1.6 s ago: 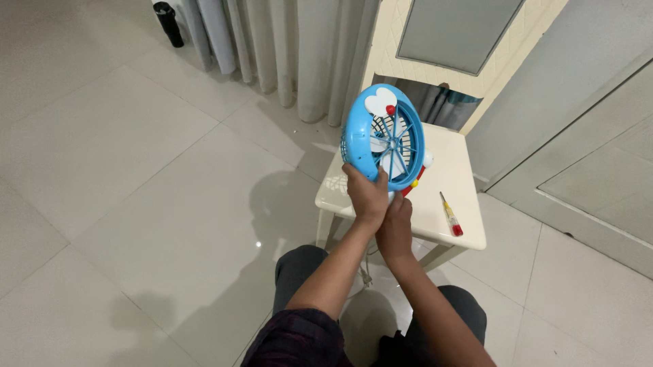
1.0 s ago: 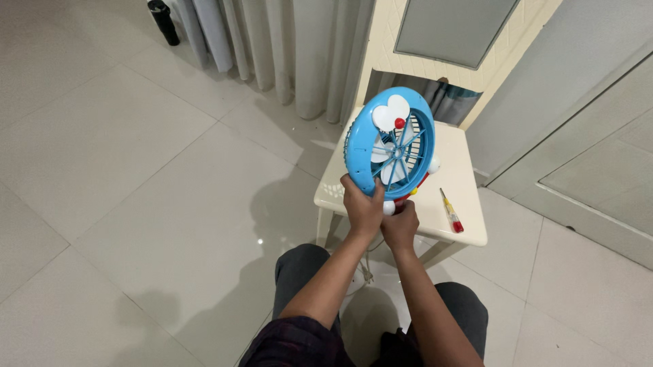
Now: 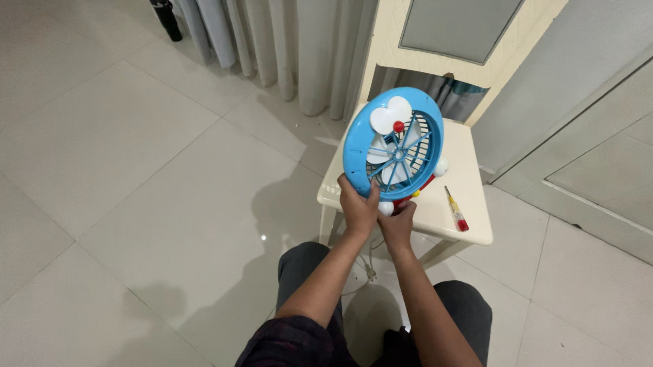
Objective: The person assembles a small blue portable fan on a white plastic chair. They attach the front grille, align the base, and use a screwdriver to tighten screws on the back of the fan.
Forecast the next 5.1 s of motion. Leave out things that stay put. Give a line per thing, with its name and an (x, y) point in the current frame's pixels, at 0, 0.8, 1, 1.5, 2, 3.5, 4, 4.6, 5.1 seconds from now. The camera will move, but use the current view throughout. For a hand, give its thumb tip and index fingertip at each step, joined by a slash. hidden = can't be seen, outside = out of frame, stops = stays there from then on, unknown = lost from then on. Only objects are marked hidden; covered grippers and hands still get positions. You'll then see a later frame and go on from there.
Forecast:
small blue portable fan: (394, 146) (376, 141) (378, 144) (384, 148) (383, 147) (391, 147) (379, 138) (371, 148) (374, 149)
left hand: (375, 181)/(354, 173) (362, 166)/(342, 166) (366, 175)/(345, 172) (369, 184)/(349, 179) (371, 186)/(351, 180) (375, 182)/(356, 175) (373, 155)/(348, 156) (366, 147)/(341, 153) (387, 131)/(362, 131)
right hand: (373, 207)/(398, 204) (377, 205)/(394, 204) (386, 200)/(389, 212) (385, 206)/(390, 218) (379, 210)/(391, 211) (382, 207)/(385, 218) (394, 189)/(399, 200) (372, 203)/(388, 173) (390, 187)/(410, 159)

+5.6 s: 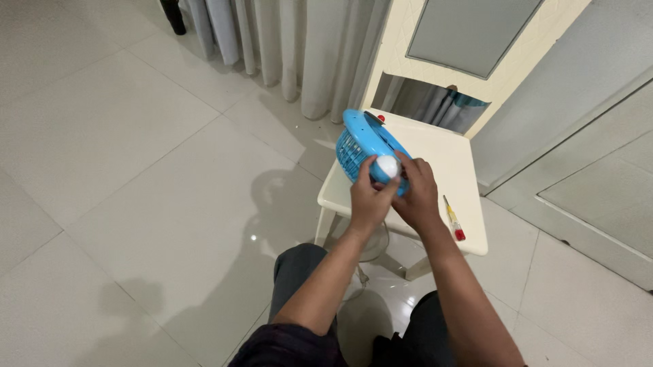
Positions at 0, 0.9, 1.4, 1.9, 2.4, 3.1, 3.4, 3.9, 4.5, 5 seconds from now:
small blue portable fan: (373, 154) (387, 165) (387, 165) (388, 166) (390, 169) (395, 175) (394, 176) (387, 167) (387, 158) (387, 158)
left hand: (397, 179)/(378, 159) (395, 179)/(392, 141) (394, 180)/(392, 142) (387, 179)/(390, 144) (391, 183)/(394, 147) (382, 188)/(391, 158) (385, 190)/(392, 153) (388, 182)/(386, 147) (402, 190)/(390, 163) (404, 191)/(394, 168)
right hand: (381, 187)/(397, 154) (400, 181)/(394, 142) (400, 181)/(394, 142) (396, 177)/(391, 145) (394, 181)/(394, 146) (389, 189)/(394, 157) (387, 187)/(398, 156) (395, 178)/(393, 147) (403, 193)/(400, 164) (405, 191)/(400, 165)

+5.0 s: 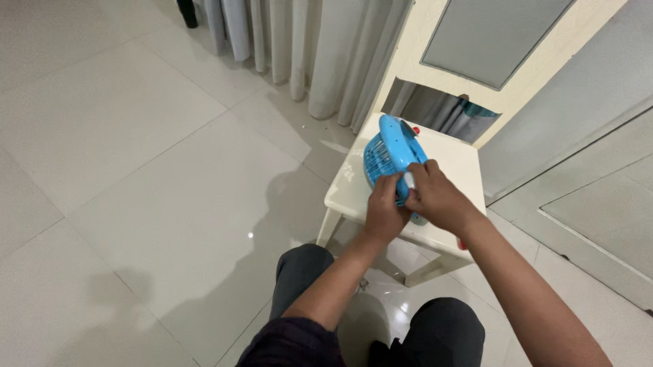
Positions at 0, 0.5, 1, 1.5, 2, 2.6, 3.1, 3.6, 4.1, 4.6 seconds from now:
left hand: (412, 196)/(402, 172) (388, 192)/(410, 194) (390, 210)/(408, 207) (393, 210)/(410, 211) (389, 215)/(410, 212) (412, 206)/(417, 203) (411, 204)/(416, 202) (412, 202)/(417, 205) (408, 198)/(419, 199) (389, 196)/(408, 197)
right hand: (412, 196)/(409, 170) (405, 217)/(402, 189) (407, 232)/(418, 208) (412, 228)/(424, 203) (405, 228)/(419, 204) (425, 222)/(433, 202) (424, 218)/(435, 205) (425, 217)/(433, 201) (426, 227)/(429, 198) (415, 222)/(402, 195)

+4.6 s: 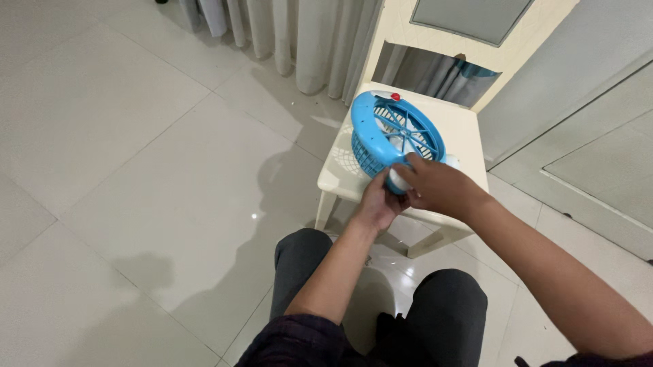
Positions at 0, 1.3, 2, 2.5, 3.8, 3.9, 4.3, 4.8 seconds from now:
small blue portable fan: (397, 139) (404, 141) (404, 141) (402, 141) (420, 144) (422, 142) (434, 144) (431, 142)
left hand: (385, 168)/(406, 169) (388, 175)/(411, 174) (377, 179)/(400, 180) (370, 183)/(379, 185) (392, 160)/(374, 136) (397, 159)/(380, 133) (416, 135)/(422, 95) (413, 140)/(416, 104)
right hand: (413, 195)/(399, 168) (397, 195)/(409, 173) (384, 194)/(407, 187) (388, 203)/(407, 184) (464, 116)/(449, 123) (457, 111)/(444, 118) (457, 112)/(447, 117) (443, 121)/(439, 124)

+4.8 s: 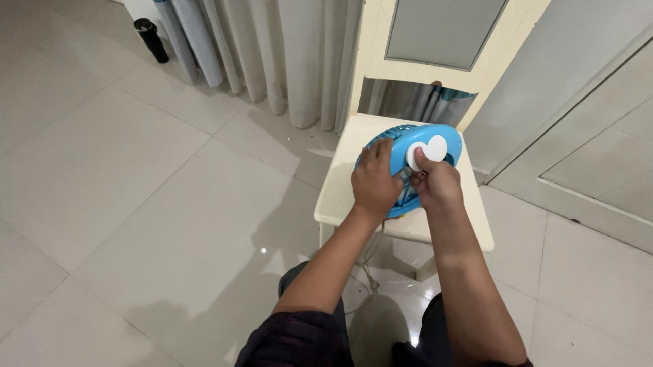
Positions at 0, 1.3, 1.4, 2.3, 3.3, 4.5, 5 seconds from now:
left hand: (391, 168)/(388, 136) (411, 170)/(397, 144) (407, 171)/(397, 143) (403, 172)/(399, 146) (407, 173)/(401, 145) (424, 183)/(409, 150) (423, 183)/(411, 151)
right hand: (417, 148)/(414, 150) (417, 168)/(426, 145) (417, 169)/(424, 146) (437, 172)/(448, 139) (426, 179)/(453, 139) (436, 171)/(437, 139) (433, 159)/(441, 145)

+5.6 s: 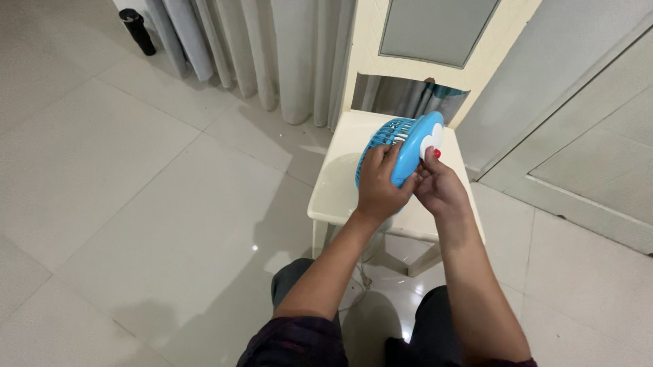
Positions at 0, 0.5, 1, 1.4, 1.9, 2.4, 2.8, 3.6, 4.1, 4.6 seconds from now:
small blue portable fan: (401, 155) (405, 161) (408, 159) (408, 173) (404, 174) (407, 174) (408, 173) (415, 172) (407, 168) (376, 165)
left hand: (414, 175)/(401, 141) (415, 175)/(401, 146) (411, 179)/(398, 147) (417, 148)/(408, 132) (446, 135)/(435, 130) (447, 131)/(431, 140) (449, 130)/(436, 134) (402, 142)/(395, 140) (364, 207)/(370, 210) (364, 194)/(380, 208)
right hand: (434, 150)/(418, 153) (432, 151)/(420, 154) (431, 148)/(417, 150) (443, 143)/(429, 144) (443, 149)/(428, 143) (442, 156)/(441, 156) (434, 158)/(423, 158) (381, 226)/(391, 226) (374, 218)/(389, 222) (381, 222)/(392, 193)

